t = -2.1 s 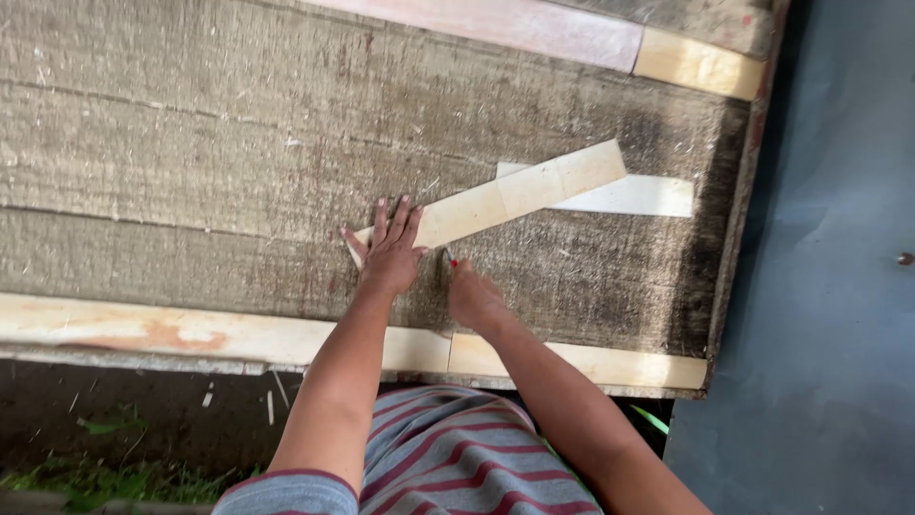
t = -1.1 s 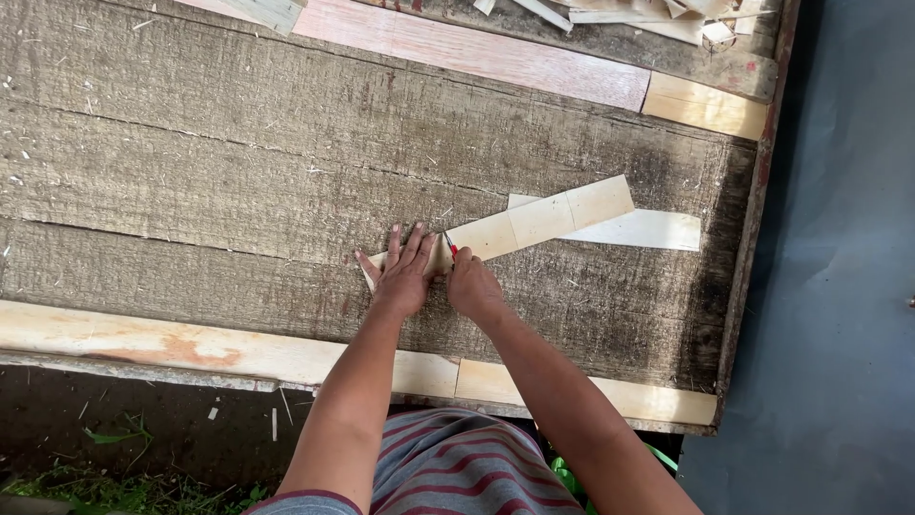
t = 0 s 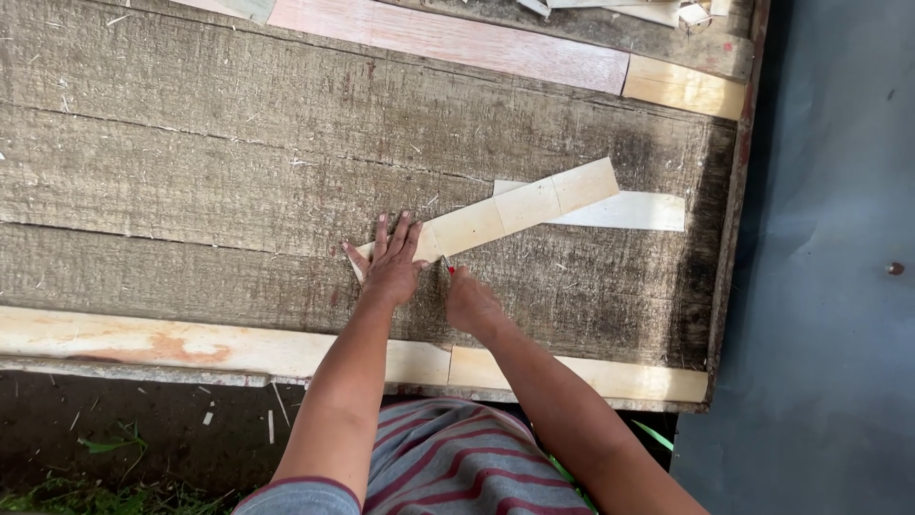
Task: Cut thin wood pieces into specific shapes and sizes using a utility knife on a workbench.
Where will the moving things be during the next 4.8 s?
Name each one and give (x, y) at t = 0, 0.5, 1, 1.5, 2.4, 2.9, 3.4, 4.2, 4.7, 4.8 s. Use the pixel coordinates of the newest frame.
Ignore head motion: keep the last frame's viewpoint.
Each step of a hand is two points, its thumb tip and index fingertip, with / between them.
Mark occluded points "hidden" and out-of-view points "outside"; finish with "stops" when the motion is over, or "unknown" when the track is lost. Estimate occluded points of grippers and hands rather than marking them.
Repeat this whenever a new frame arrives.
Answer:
red utility knife: (452, 270) (503, 290) (515, 297) (516, 302) (598, 287) (653, 285) (676, 244) (606, 276) (640, 299) (656, 308)
long pale wood strip: (486, 219) (488, 226) (510, 260) (517, 264) (509, 270) (518, 272) (519, 269) (510, 265) (565, 234) (594, 230)
short white wood strip: (596, 209) (596, 209) (596, 209) (596, 209) (596, 209) (596, 209) (596, 212) (469, 198) stops
left hand: (424, 259)/(417, 222) (430, 265)/(417, 234) (452, 303)/(454, 265) (465, 311)/(457, 269) (474, 302)/(474, 260) (526, 284)/(519, 240) (551, 246)/(531, 208) (493, 287)/(502, 251) (547, 252)/(575, 223) (576, 243)/(607, 219)
right hand: (451, 299)/(457, 294) (480, 291)/(490, 292) (510, 273)/(520, 283) (508, 280)/(518, 287) (583, 279)/(608, 269) (645, 272)/(662, 273) (661, 239)/(682, 231) (606, 296)/(608, 257) (632, 307)/(648, 274) (642, 316)/(664, 286)

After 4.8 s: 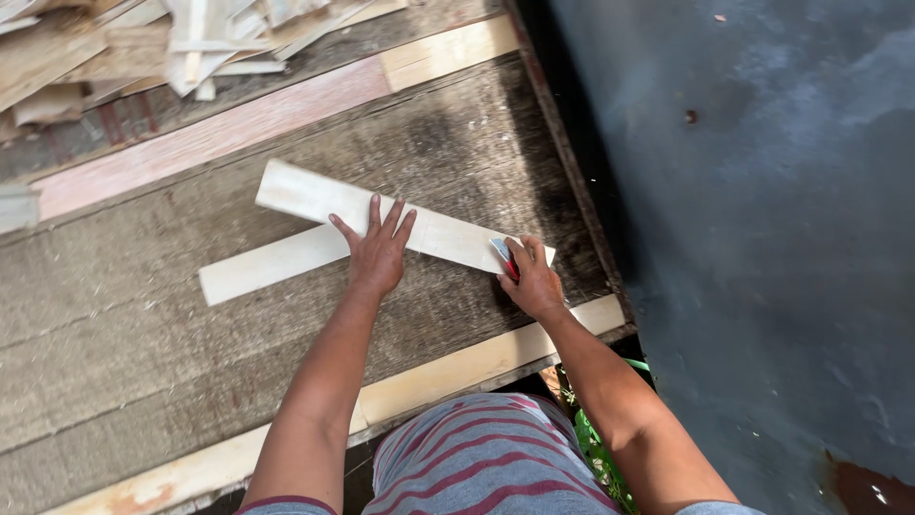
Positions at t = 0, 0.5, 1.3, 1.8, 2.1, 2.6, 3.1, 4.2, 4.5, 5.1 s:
red utility knife: (510, 265) (579, 263) (576, 261) (584, 265) (606, 271) (609, 263) (627, 263) (581, 249) (581, 255) (593, 269)
long pale wood strip: (407, 227) (515, 159) (513, 163) (515, 169) (539, 193) (545, 171) (545, 170) (549, 165) (550, 164) (553, 157)
left hand: (398, 248)/(412, 212) (503, 225)/(499, 203) (540, 234)/(514, 221) (544, 240)/(516, 223) (550, 244)/(533, 223) (554, 234)/(536, 208) (552, 231)/(536, 208) (545, 112)/(527, 76) (548, 91)/(525, 56) (554, 94)/(526, 54)
right hand: (501, 279)/(508, 240) (565, 261)/(563, 253) (555, 267)/(564, 256) (564, 265)/(569, 253) (593, 272)/(599, 265) (596, 265)/(604, 262) (616, 269)/(624, 268) (567, 246)/(580, 215) (563, 253)/(579, 224) (573, 277)/(588, 238)

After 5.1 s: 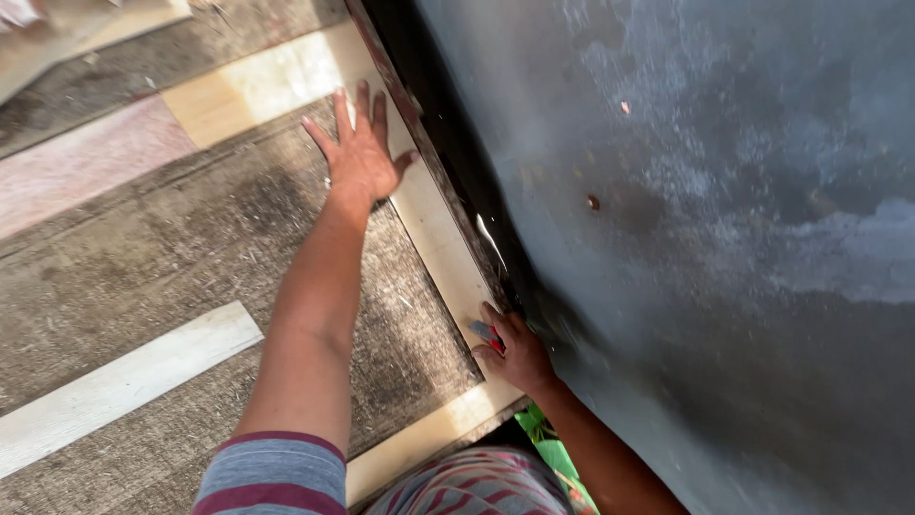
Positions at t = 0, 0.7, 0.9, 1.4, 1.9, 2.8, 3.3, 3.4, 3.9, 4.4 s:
red utility knife: (493, 342) (500, 342) (506, 350) (510, 350) (504, 356) (500, 356) (499, 355) (497, 355) (501, 362) (493, 348)
long pale wood strip: (433, 222) (434, 229) (431, 244) stops
left hand: (422, 150)/(379, 90) (440, 246)/(422, 175) (451, 295)/(427, 224) (432, 282)/(419, 223) (445, 290)/(431, 226) (474, 390)/(468, 385) (475, 388)/(468, 383) (475, 387)/(468, 383) (468, 378)/(467, 376) (439, 323)/(432, 296)
right hand: (472, 352)/(486, 305) (497, 351)/(483, 311) (503, 367)/(483, 325) (507, 362)/(481, 324) (491, 388)/(484, 324) (493, 394)/(484, 336) (492, 395)/(483, 336) (490, 395)/(482, 338) (494, 398)/(484, 338) (473, 373)/(487, 317)

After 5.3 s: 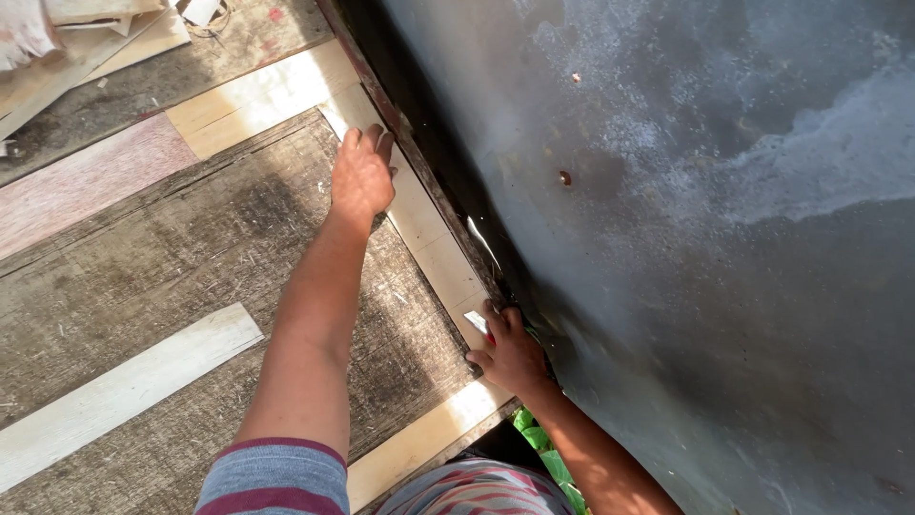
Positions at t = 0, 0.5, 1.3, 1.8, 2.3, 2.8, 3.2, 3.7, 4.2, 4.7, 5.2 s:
red utility knife: (486, 332) (495, 330) (517, 323) (511, 324) (490, 325) (500, 329) (518, 343) (529, 352) (535, 352) stops
long pale wood strip: (420, 229) (423, 221) (435, 226) (430, 225) (351, 202) (312, 228) (404, 218) (424, 228) (428, 228) (434, 233) (426, 225)
left hand: (395, 173)/(381, 152) (368, 162)/(377, 159) (403, 186)/(392, 147) (390, 180)/(367, 167) (320, 146)/(327, 129) (409, 260)/(415, 263) (467, 257)/(473, 239) (405, 225)/(374, 199) (416, 217)/(382, 199) (493, 287)/(440, 251) (484, 328)/(480, 277)
right hand: (466, 359)/(486, 303) (481, 352)/(493, 316) (502, 336)/(513, 319) (502, 335)/(510, 316) (467, 326)/(475, 318) (479, 313)/(487, 299) (498, 339)/(502, 333) (516, 347)/(518, 343) (522, 345)/(524, 350) (520, 352)/(530, 346) (520, 353)/(533, 351)

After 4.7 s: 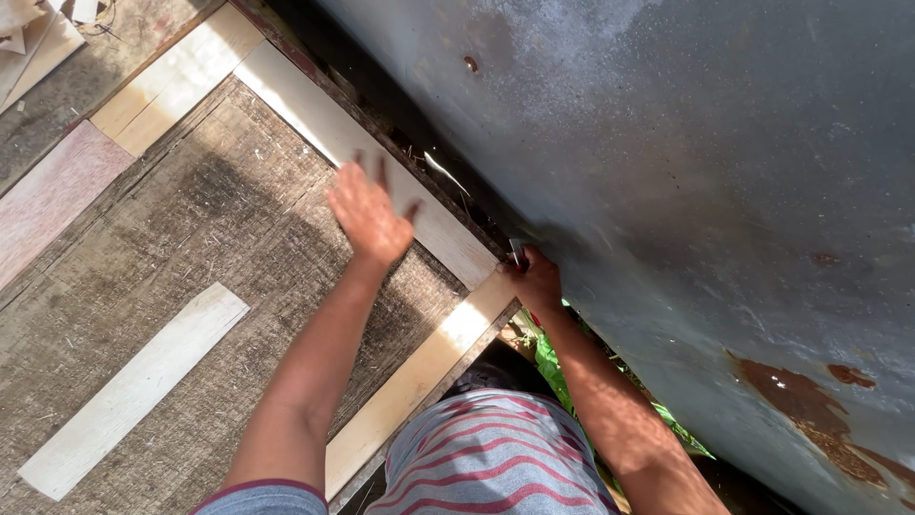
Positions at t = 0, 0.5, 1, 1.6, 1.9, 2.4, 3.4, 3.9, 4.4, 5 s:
red utility knife: (520, 262) (515, 261) (515, 256) (513, 254) (497, 259) (468, 268) (474, 266) (497, 271) (511, 269) (507, 264)
left hand: (428, 197)/(356, 169) (455, 250)/(439, 203) (437, 265)/(419, 223) (455, 262)/(430, 201) (448, 255)/(424, 197) (404, 178)/(366, 134) (410, 189)/(369, 133) (447, 230)/(407, 175) (455, 262)/(419, 217) (463, 276)/(436, 233)
right hand: (498, 266)/(509, 259) (496, 266)/(510, 262) (502, 265)/(511, 259) (495, 258)/(509, 260) (488, 265)/(499, 257) (482, 284)/(458, 239) (481, 274)/(462, 240) (481, 280)/(494, 270) (497, 270)/(496, 251) (494, 268)/(497, 250)

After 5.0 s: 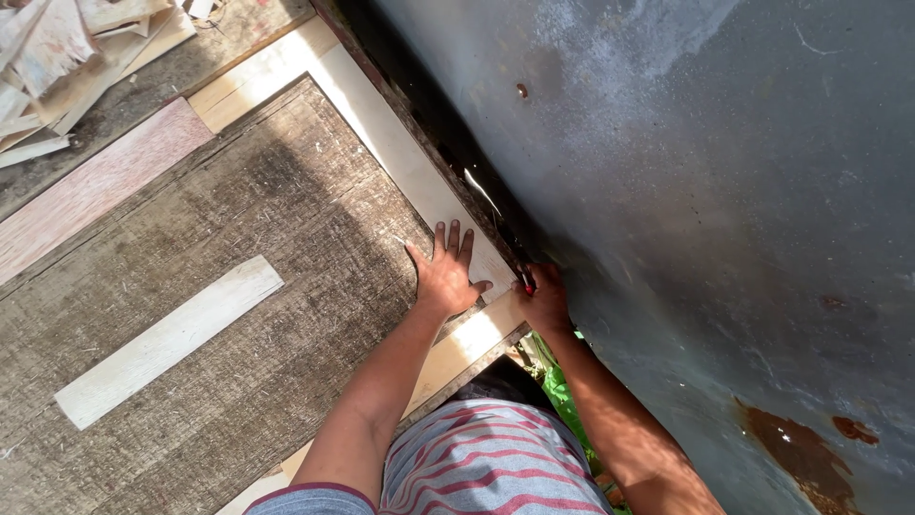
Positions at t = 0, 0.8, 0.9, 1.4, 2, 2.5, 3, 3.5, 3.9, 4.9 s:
red utility knife: (528, 282) (398, 290) (352, 304) (197, 320) (165, 486) outside outside outside outside outside
short white wood strip: (170, 342) (170, 342) (170, 342) (166, 341) (76, 513) outside outside outside outside outside
left hand: (484, 285)/(465, 241) (335, 345)/(293, 321) (300, 366)/(257, 351) (171, 454)/(145, 440) outside/(139, 498) outside outside outside outside outside
right hand: (514, 284)/(520, 267) (390, 297)/(386, 272) (344, 310)/(334, 280) (217, 343)/(179, 299) (165, 514)/(153, 470) outside outside outside outside outside

